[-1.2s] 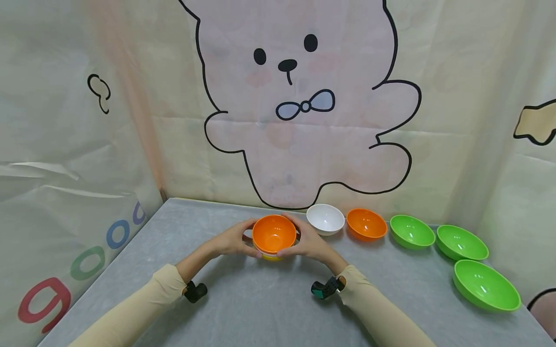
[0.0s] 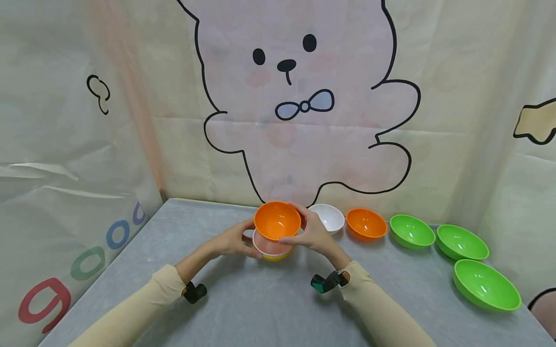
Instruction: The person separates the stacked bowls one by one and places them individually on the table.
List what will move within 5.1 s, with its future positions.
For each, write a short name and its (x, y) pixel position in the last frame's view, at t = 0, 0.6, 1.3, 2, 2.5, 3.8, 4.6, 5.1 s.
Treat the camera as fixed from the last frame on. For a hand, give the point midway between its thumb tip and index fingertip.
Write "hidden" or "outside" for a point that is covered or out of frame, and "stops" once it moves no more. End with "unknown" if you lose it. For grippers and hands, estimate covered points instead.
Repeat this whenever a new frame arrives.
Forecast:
orange plastic bowl: (277, 222) (290, 220) (314, 229) (339, 241) (356, 250) (396, 266) (412, 269) (416, 269)
right hand: (285, 222) (296, 220) (323, 229) (348, 241) (366, 250) (406, 266) (424, 270) (429, 270)

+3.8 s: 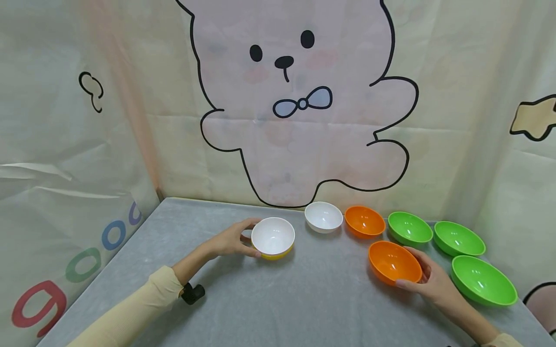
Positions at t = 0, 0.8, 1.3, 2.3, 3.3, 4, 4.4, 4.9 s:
orange plastic bowl: (394, 263) (411, 266) (415, 266) stops
right hand: (405, 263) (422, 267) (427, 267) (431, 252) (359, 229) (323, 226) (311, 226) (296, 230)

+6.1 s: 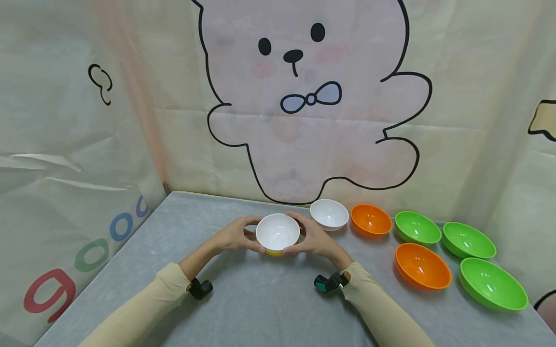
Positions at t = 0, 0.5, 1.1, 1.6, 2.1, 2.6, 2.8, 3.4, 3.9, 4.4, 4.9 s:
white plastic bowl: (278, 232) (279, 231) (283, 220) (291, 219) (301, 223) (313, 232) (318, 234) (337, 246) (351, 255) (360, 255) (361, 254)
right hand: (286, 233) (287, 232) (292, 221) (300, 220) (311, 223) (323, 231) (328, 234) (347, 246) (361, 254) (370, 256) (371, 255)

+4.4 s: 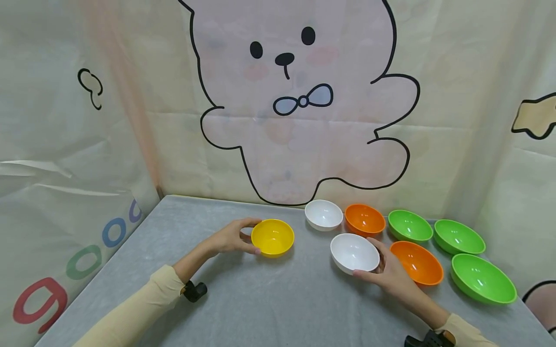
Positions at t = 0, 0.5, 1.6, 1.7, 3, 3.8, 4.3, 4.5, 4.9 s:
yellow plastic bowl: (273, 238) (273, 238) (273, 237) (273, 237) (282, 237) (297, 240) (307, 241) stops

